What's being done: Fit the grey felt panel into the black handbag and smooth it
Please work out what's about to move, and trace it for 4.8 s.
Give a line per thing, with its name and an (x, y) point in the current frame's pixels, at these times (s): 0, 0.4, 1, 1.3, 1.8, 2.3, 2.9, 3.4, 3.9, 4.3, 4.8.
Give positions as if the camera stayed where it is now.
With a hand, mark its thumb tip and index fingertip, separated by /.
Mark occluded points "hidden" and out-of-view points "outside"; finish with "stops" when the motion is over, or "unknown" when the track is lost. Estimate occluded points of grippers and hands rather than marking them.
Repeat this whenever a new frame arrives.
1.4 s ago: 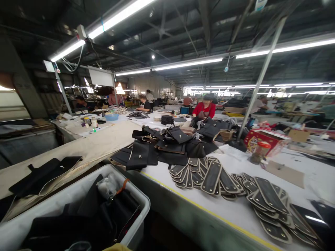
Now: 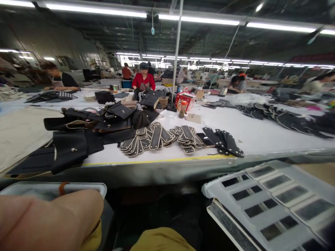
black handbag with grey felt panel: (233, 230) (233, 230) outside outside outside outside outside outside outside outside outside

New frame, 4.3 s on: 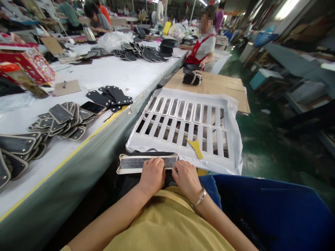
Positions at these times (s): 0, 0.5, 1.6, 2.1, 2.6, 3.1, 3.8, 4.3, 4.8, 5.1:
black handbag with grey felt panel: (148, 165) (148, 161) (153, 160) (156, 159) (158, 161) (158, 161) (160, 162) (160, 162) (158, 160) (158, 160)
left hand: (163, 169)/(164, 168) (162, 170)/(163, 171) (148, 168)/(148, 171) (132, 171)/(132, 170) (131, 167)/(130, 171) (118, 170)/(118, 167) (117, 169)/(117, 171) (111, 177)/(103, 159) (122, 176)/(123, 164) (131, 175)/(136, 150)
right hand: (174, 168)/(175, 171) (175, 187)/(168, 175) (162, 182)/(156, 169) (155, 179)/(149, 165) (146, 177)/(142, 163) (133, 178)/(135, 160) (126, 179)/(125, 161) (122, 178)/(116, 161) (145, 179)/(143, 163) (142, 181)/(143, 161)

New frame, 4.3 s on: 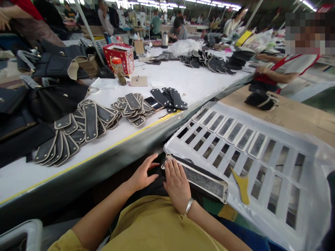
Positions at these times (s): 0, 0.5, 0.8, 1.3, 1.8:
left hand: (158, 176)/(158, 156) (168, 181)/(174, 170) (174, 183)/(187, 162) (178, 186)/(184, 164) (186, 179)/(187, 174)
right hand: (164, 180)/(165, 162) (186, 196)/(191, 179) (183, 196)/(191, 178) (184, 190)/(189, 167) (183, 180)/(183, 170)

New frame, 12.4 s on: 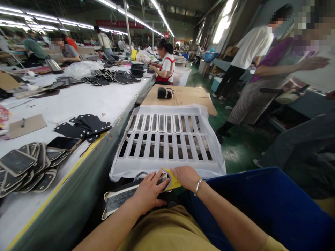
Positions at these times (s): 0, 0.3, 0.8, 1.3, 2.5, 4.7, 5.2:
black handbag with grey felt panel: (135, 196) (138, 195) (137, 190) (137, 193) (141, 192) (143, 193) (141, 195)
yellow plastic scraper: (174, 181) (175, 177) (175, 174) (174, 174) (174, 174) (181, 187) (182, 191)
left hand: (164, 205)/(169, 180) (161, 199)/(163, 175) (161, 163)/(169, 172) (157, 159)/(170, 177) (163, 168)/(160, 180) (168, 191)/(165, 170) unknown
right hand: (172, 168)/(177, 175) (169, 167)/(174, 172) (167, 166)/(171, 170) (163, 165)/(170, 169) (162, 169)/(168, 170) (182, 202)/(173, 193) unknown

